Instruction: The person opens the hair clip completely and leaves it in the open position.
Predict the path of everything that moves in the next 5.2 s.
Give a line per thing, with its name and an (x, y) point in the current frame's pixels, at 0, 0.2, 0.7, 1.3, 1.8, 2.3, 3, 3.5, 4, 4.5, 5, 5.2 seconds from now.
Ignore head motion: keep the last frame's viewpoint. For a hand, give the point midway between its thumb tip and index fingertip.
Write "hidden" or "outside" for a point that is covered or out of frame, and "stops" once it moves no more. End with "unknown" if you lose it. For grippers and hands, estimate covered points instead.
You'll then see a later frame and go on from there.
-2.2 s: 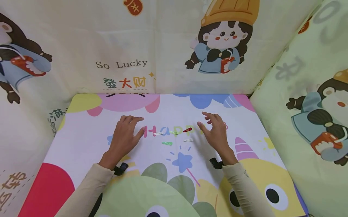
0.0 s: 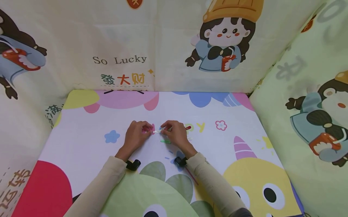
left hand: (151, 130) (151, 131) (152, 132) (151, 131) (151, 130) (152, 131) (152, 130) (149, 130) (151, 132) (150, 131) (156, 136) (158, 139)
right hand: (160, 130) (159, 131) (159, 131) (159, 130) (159, 130) (160, 130) (159, 130) (159, 132) (159, 131) (161, 131) (167, 136) (169, 139)

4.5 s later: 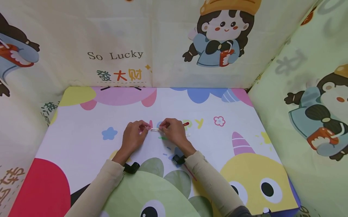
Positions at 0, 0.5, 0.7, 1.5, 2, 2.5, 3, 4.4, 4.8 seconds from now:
left hand: (148, 128) (154, 133) (156, 135) (157, 138) (157, 138) (156, 138) (157, 138) (154, 138) (155, 134)
right hand: (159, 128) (165, 133) (167, 136) (166, 136) (166, 135) (165, 135) (166, 135) (164, 136) (167, 133)

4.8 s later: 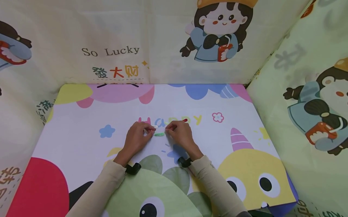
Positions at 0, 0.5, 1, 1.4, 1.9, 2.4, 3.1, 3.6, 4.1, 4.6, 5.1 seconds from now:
left hand: (153, 132) (159, 125) (163, 122) (165, 123) stops
right hand: (165, 130) (172, 126) (175, 124) (173, 125) (172, 125) (173, 123) (171, 123) (170, 123) (170, 122) (170, 124) (171, 125)

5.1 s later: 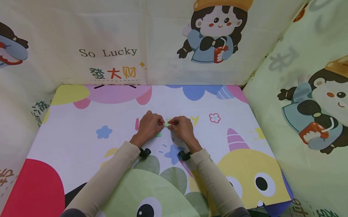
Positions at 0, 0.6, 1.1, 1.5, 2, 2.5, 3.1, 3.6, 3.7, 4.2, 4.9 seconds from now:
left hand: (163, 126) (162, 125) (167, 126) (176, 131) (179, 133) (178, 133) (175, 134) (174, 134) (174, 133) stops
right hand: (168, 125) (170, 124) (177, 124) (183, 128) (184, 132) (184, 133) (181, 132) stops

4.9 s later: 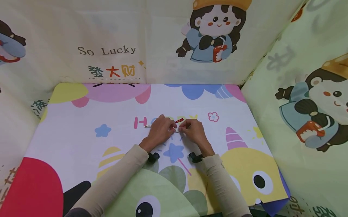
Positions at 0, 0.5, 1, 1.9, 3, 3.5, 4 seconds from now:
left hand: (175, 130) (175, 121) stops
right hand: (179, 129) (183, 123) stops

